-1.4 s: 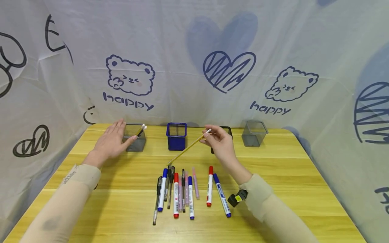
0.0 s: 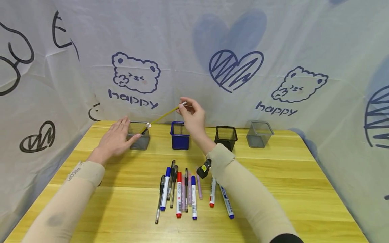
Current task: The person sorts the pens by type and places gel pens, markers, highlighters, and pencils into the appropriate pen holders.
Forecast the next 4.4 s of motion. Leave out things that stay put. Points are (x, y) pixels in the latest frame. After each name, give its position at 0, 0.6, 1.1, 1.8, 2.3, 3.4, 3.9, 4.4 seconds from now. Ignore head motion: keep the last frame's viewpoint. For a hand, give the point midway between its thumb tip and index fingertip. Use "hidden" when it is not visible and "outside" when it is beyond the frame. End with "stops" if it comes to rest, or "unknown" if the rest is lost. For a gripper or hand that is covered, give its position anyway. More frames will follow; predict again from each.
yellow pencil with white eraser: (165, 115) (151, 122) (145, 129) (142, 133) stops
right hand: (179, 104) (163, 108) (154, 115) (151, 121) (152, 123) (188, 129) (205, 140) (214, 153)

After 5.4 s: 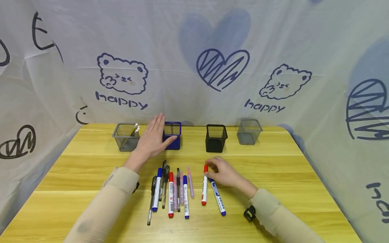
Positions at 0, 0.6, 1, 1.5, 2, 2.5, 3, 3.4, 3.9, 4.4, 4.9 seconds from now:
red-capped white marker: (205, 185) (202, 184) (201, 184) (202, 186) (202, 186) (205, 177) (202, 161) (198, 144) (193, 125) (186, 122) (179, 127)
right hand: (203, 165) (202, 166) (202, 166) (201, 167) (199, 167) (202, 157) (205, 145) (206, 133) (204, 117) (194, 114) (184, 118)

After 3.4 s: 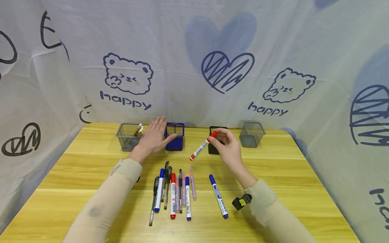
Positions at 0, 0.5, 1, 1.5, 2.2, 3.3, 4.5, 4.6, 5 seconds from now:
red-capped white marker: (203, 146) (199, 126) (191, 123) (183, 128) (179, 135) stops
right hand: (209, 134) (208, 119) (198, 115) (188, 119) (183, 125) (189, 128) (206, 165) (207, 168) (206, 176)

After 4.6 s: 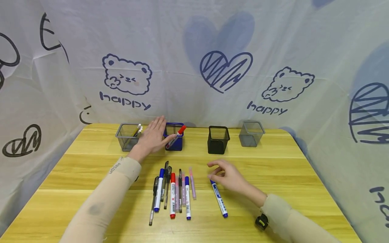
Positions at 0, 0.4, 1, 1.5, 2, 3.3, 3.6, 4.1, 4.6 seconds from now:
blue-capped white marker: (218, 196) (218, 196) (217, 196) (217, 196) (215, 187) (204, 144) (200, 132) (192, 121) (187, 120)
right hand: (206, 168) (206, 176) (206, 178) (207, 177) (208, 168) (209, 131) (207, 123) (201, 113) (194, 112)

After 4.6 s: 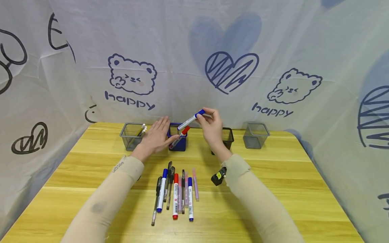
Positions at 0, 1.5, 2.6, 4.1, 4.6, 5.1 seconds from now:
blue-capped white marker: (191, 120) (180, 135) stops
right hand: (199, 113) (189, 125) (198, 138) (187, 184) stops

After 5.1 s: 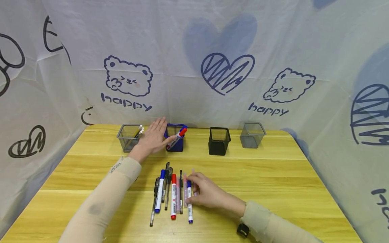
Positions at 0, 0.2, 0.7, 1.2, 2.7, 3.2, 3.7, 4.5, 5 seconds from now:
slim blue-capped white marker: (190, 202) (190, 201) (193, 199) (194, 193) (196, 140) (191, 129) (188, 123) (183, 124) (181, 129)
right hand: (185, 185) (185, 184) (188, 180) (192, 173) (205, 131) (200, 122) (195, 116) (188, 116) (187, 118)

